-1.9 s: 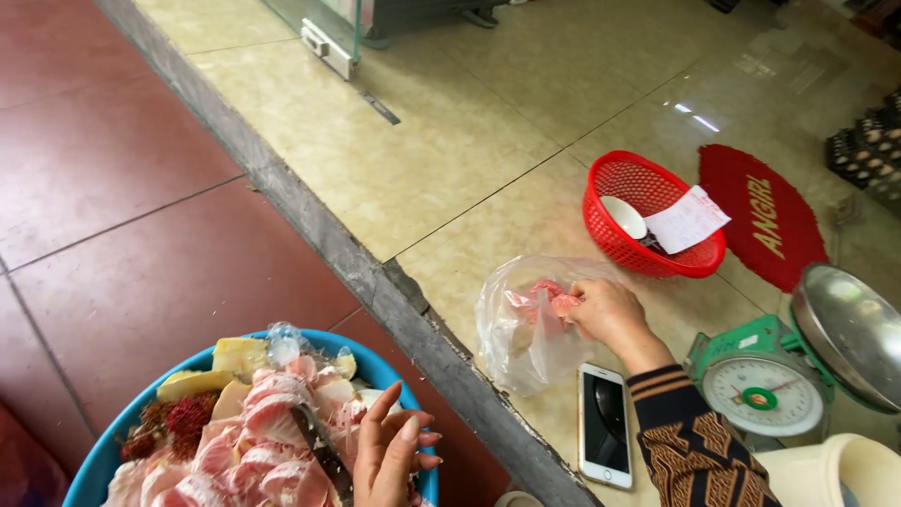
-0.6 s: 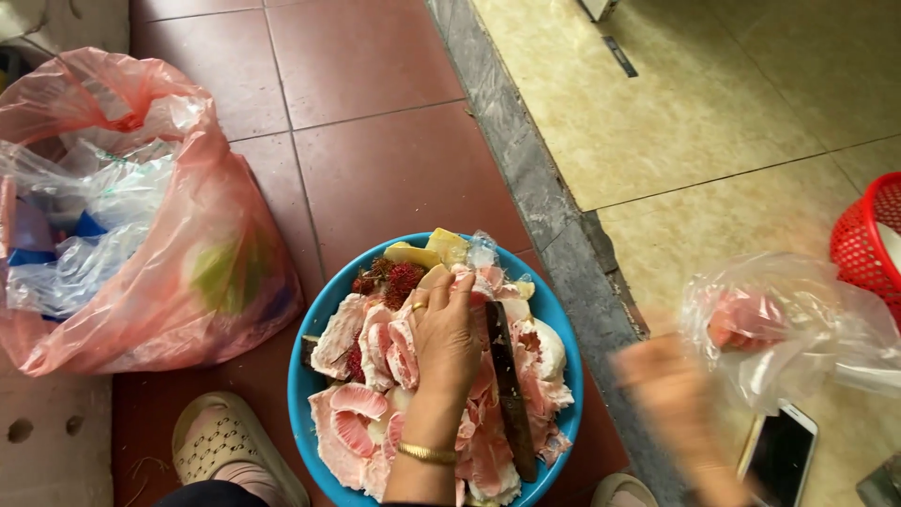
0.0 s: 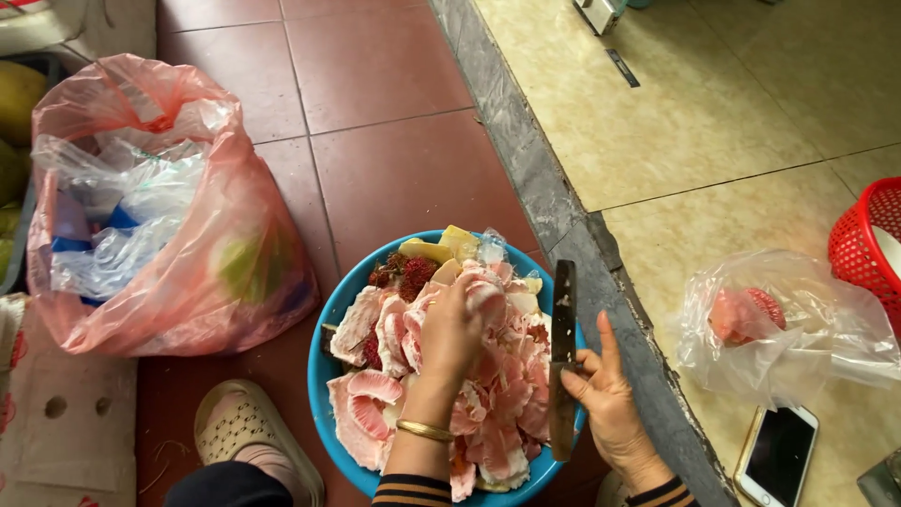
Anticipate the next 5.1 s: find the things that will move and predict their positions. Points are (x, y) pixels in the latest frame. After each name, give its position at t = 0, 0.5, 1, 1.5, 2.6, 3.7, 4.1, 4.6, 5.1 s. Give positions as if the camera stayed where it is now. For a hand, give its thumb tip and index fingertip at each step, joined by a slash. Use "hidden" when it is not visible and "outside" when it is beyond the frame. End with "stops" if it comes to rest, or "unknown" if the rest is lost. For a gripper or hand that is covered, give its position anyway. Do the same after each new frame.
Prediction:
dark-bladed knife: (563, 359) (513, 374) (482, 379) (491, 379) (498, 331) (573, 337) (516, 377) stops
pink pomelo segment with membrane and seeds: (480, 294) (435, 316) (443, 310) (448, 310) (483, 305) (495, 354) (486, 329) (493, 327) (507, 317)
left hand: (480, 308)/(474, 279) (425, 298)/(423, 299) (421, 289)/(434, 280) (431, 284)/(444, 271) (477, 286)/(488, 281) (503, 318)/(505, 324) (482, 294)/(484, 303) (484, 295)/(489, 304) (500, 305)/(513, 293)
right hand: (567, 375)/(602, 315) (522, 377)/(515, 321) (483, 398)/(480, 341) (496, 396)/(487, 343) (491, 353)/(502, 285) (567, 294)/(543, 299) (526, 334)/(542, 347) (509, 318)/(505, 315) (524, 312)/(518, 318)

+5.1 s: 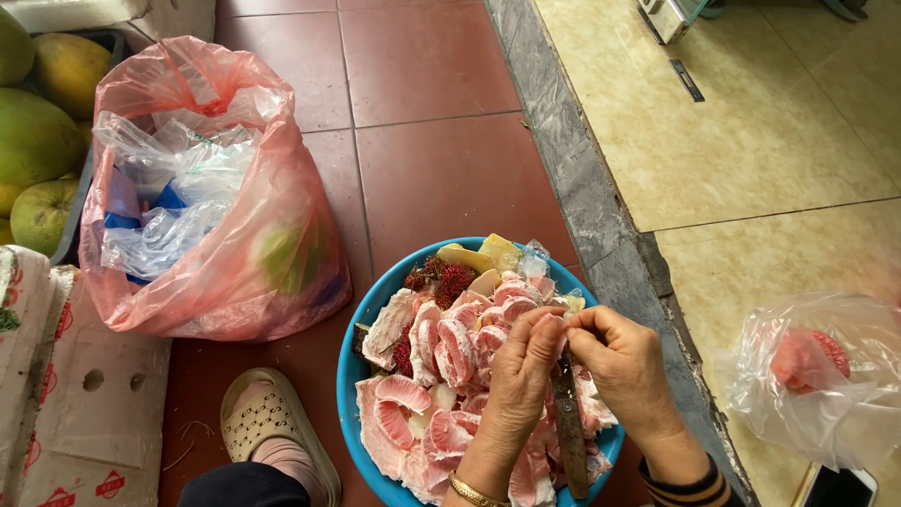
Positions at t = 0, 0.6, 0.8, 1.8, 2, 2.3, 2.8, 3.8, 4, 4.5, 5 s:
pink pomelo segment with membrane and seeds: (555, 338) (528, 326) (524, 325) (523, 338) (521, 342) (511, 344) (521, 336) (542, 321) (543, 320) (548, 320) (549, 331)
left hand: (550, 325)/(562, 313) (509, 317)/(520, 295) (495, 313)/(512, 299) (506, 312)/(500, 293) (517, 315)/(515, 314) (518, 322)/(510, 308) (536, 318)/(523, 316) (538, 321)/(509, 288) (545, 322)/(527, 302) (542, 323)/(532, 300) (537, 313)/(559, 300)
right hand: (571, 334)/(564, 340) (534, 349)/(532, 362) (531, 351)/(529, 362) (563, 360)/(561, 367) (585, 334)/(583, 344) (596, 321)/(606, 333) (561, 324)/(563, 323) (570, 321)/(567, 308) (570, 312)/(572, 307) (578, 311)/(572, 312) (568, 319)/(562, 322)

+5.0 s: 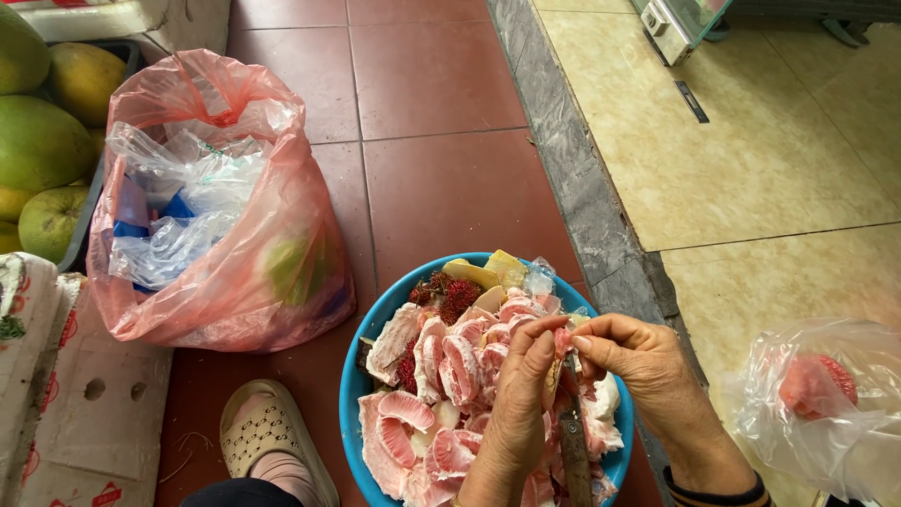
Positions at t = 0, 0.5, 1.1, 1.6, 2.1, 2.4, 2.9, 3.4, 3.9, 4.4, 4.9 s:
pink pomelo segment with membrane and seeds: (558, 353) (547, 352) (549, 347) (559, 347) (566, 348) (565, 349) (564, 347) (560, 356) (557, 350) (542, 354) (523, 343)
left hand: (546, 336)/(567, 322) (513, 330)/(559, 321) (522, 333)/(556, 318) (549, 346)/(562, 320) (556, 346)/(570, 327) (560, 346)/(570, 329) (553, 345)/(564, 318) (545, 339)/(564, 328) (573, 350)/(568, 328) (531, 327)/(545, 325) (520, 329)/(513, 308)
right hand: (576, 341)/(569, 344) (560, 354)/(563, 352) (563, 352)/(557, 354) (570, 351)/(565, 359) (577, 355)/(569, 360) (580, 354)/(574, 360) (567, 353)/(568, 350) (575, 355)/(574, 357) (569, 356)/(571, 355) (584, 350)/(584, 363) (529, 374)/(533, 379)

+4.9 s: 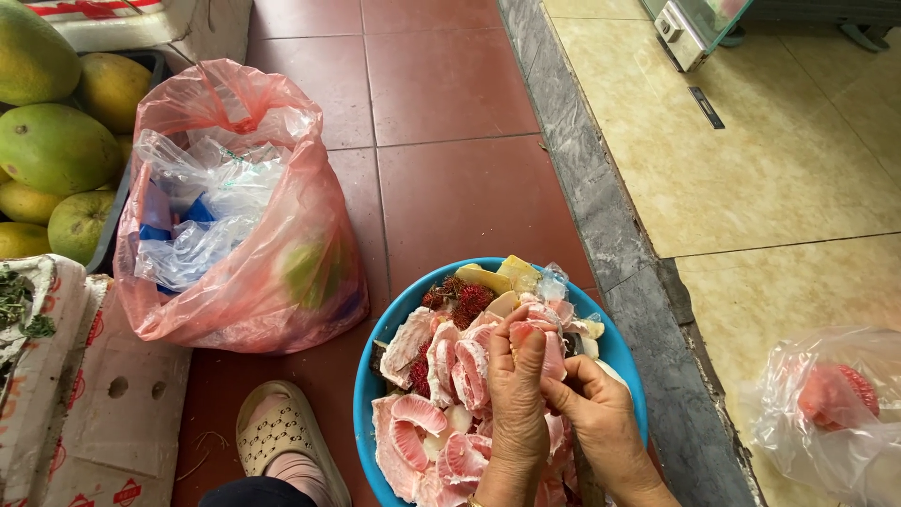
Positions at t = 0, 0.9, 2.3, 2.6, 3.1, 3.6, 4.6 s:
pink pomelo segment with membrane and seeds: (536, 348) (504, 346) (536, 345) (530, 348) (533, 341) (531, 344) (513, 358)
left hand: (534, 334)/(525, 313) (505, 325)/(502, 323) (525, 335)/(520, 315) (521, 337)/(519, 316) (531, 334)/(525, 323) (519, 332)/(514, 316) (500, 336)/(492, 319)
right hand: (541, 379)/(545, 384) (577, 368)/(587, 386) (557, 355)/(555, 347) (560, 355)/(554, 350) (549, 344)/(554, 356) (549, 348)/(547, 345) (525, 361)/(528, 369)

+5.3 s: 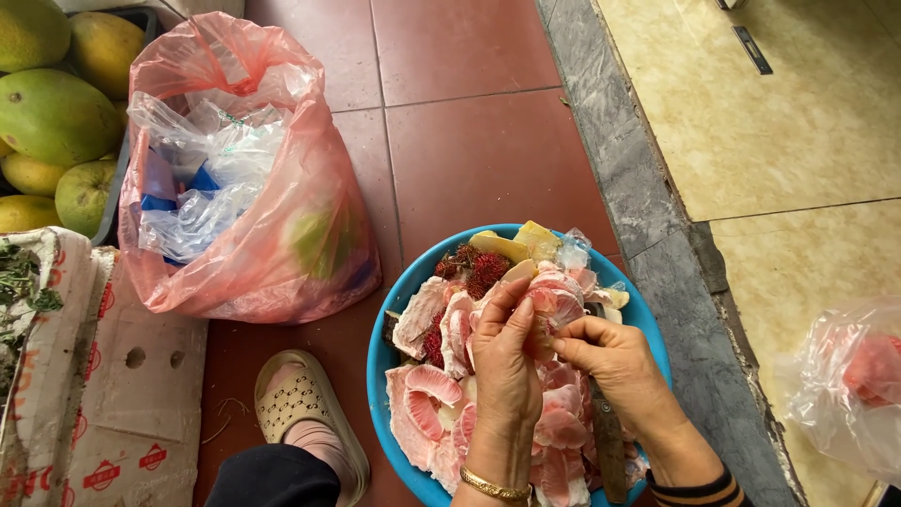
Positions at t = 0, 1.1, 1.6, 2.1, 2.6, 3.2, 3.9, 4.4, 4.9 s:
dark-bladed knife: (605, 417) (605, 417) (599, 403) (626, 427) (576, 419) (571, 417) (549, 383) (559, 366) (565, 420)
pink pomelo segment with membrane and seeds: (539, 318) (531, 328) (520, 330) (512, 330) (529, 327) (523, 328) (522, 321) (558, 335) (531, 324)
left hand: (529, 301)/(524, 281) (510, 294)/(513, 272) (488, 291)/(512, 287) (474, 294)/(514, 304) (482, 297)/(527, 305) (482, 302)/(531, 319) (496, 288)/(533, 296) (526, 283)/(543, 285) (487, 287)/(526, 320)
right hand: (553, 344)/(555, 346) (597, 353)/(597, 330) (589, 419)/(606, 343) (659, 436)/(622, 361) (593, 418)/(574, 354) (579, 433)/(567, 365) (562, 407)/(549, 341) (617, 379)/(592, 325) (582, 443)/(600, 343)

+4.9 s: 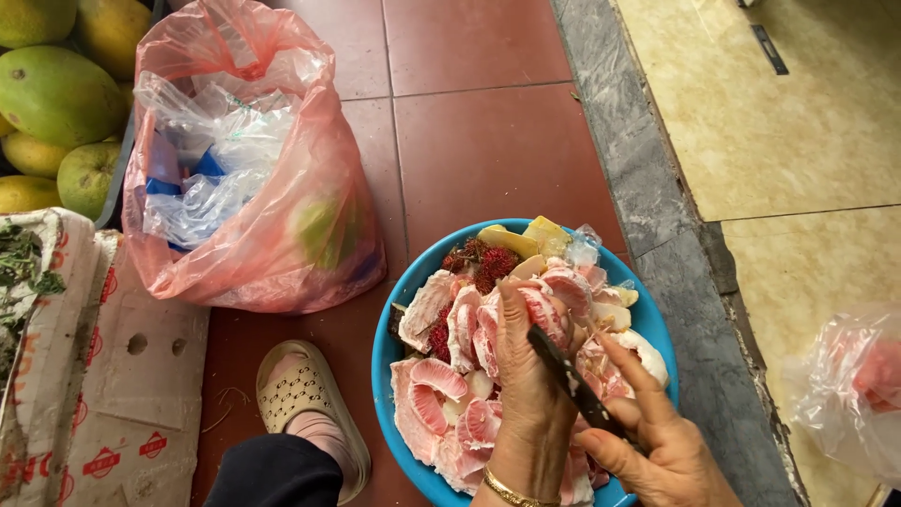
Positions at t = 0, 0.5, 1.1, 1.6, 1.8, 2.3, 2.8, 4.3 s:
dark-bladed knife: (598, 415) (584, 405) (576, 379) (666, 350) (668, 346) (676, 381) (643, 412) (654, 389)
pink pomelo segment with membrane and seeds: (546, 320) (544, 321) (540, 316) (592, 345) (598, 349) (587, 349) (592, 361) (608, 377)
left hand: (503, 281)/(541, 315) (500, 288)/(545, 329) (524, 293)/(548, 295) (572, 292)/(587, 306) (589, 301)/(598, 320) (545, 299)/(605, 318) (578, 330)/(594, 326) (599, 340)/(613, 342)
right hand: (594, 440)/(613, 341) (577, 425)/(589, 340) (568, 404)/(560, 334) (659, 364)/(638, 305) (666, 363)/(651, 302) (686, 396)/(666, 333) (649, 427)/(620, 342) (657, 418)/(623, 344)

